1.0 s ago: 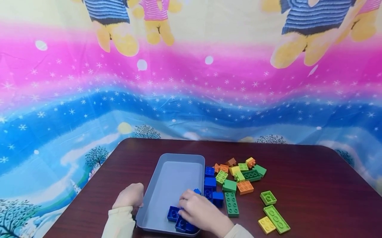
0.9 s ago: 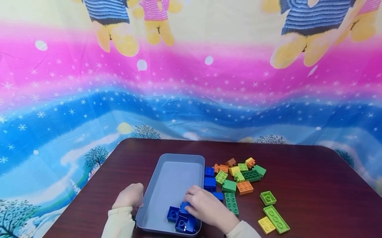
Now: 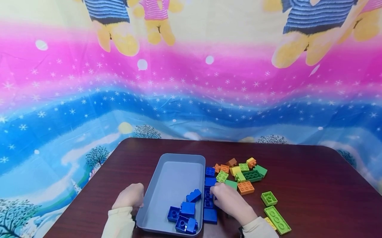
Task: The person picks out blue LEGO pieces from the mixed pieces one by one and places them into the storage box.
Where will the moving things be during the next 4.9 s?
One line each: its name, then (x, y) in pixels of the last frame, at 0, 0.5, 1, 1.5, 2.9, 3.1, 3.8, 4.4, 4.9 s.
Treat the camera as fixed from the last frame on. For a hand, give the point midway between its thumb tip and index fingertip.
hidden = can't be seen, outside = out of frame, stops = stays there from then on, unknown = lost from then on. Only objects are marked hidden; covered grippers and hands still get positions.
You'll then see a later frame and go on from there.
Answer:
small blue square brick: (215, 198) (217, 196) (216, 184) (203, 174) (183, 190) stops
right hand: (215, 201) (218, 199) (216, 187) (205, 176) (184, 190) (183, 191) (183, 192) (203, 185) (213, 184)

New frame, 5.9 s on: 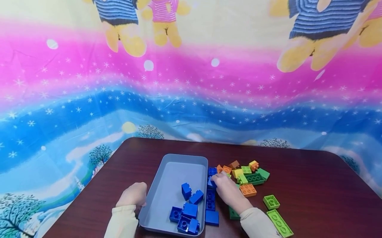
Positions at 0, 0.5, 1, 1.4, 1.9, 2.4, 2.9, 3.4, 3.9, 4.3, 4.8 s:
small blue square brick: (211, 182) (212, 177) (206, 172) (196, 175) (192, 181) (191, 183) stops
right hand: (215, 184) (216, 180) (210, 175) (199, 177) (196, 183) (193, 187) (194, 189) (197, 184) (212, 175) (213, 175) (213, 177)

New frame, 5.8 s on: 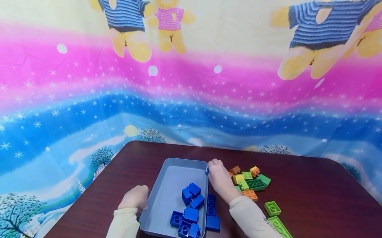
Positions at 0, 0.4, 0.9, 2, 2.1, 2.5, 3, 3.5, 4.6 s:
small blue square brick: (208, 171) (198, 176) (198, 181) (201, 182) stops
long blue brick: (212, 205) (212, 205) (212, 205) (212, 205) (212, 205) (212, 205) (211, 205) (213, 200) (179, 186)
right hand: (211, 171) (200, 176) (200, 182) (214, 183) (214, 187) (214, 206) (212, 211) (215, 203) (181, 192)

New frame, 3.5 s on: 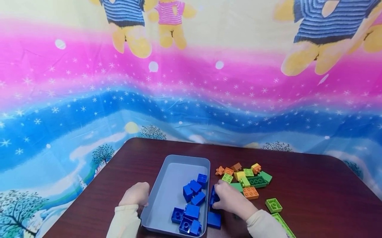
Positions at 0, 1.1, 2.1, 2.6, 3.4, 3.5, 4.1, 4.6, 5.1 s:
long blue brick: (214, 197) (180, 183) (178, 198) (179, 204) stops
small blue square brick: (214, 220) (214, 220) (214, 220) (214, 220) (214, 220) (214, 219) (217, 212) (214, 180) (194, 174)
small blue square brick: (178, 216) (178, 216) (178, 216) (173, 225) stops
right hand: (216, 200) (182, 189) (180, 200) (183, 199) (212, 219) (211, 223) (222, 214) (216, 183) (197, 176)

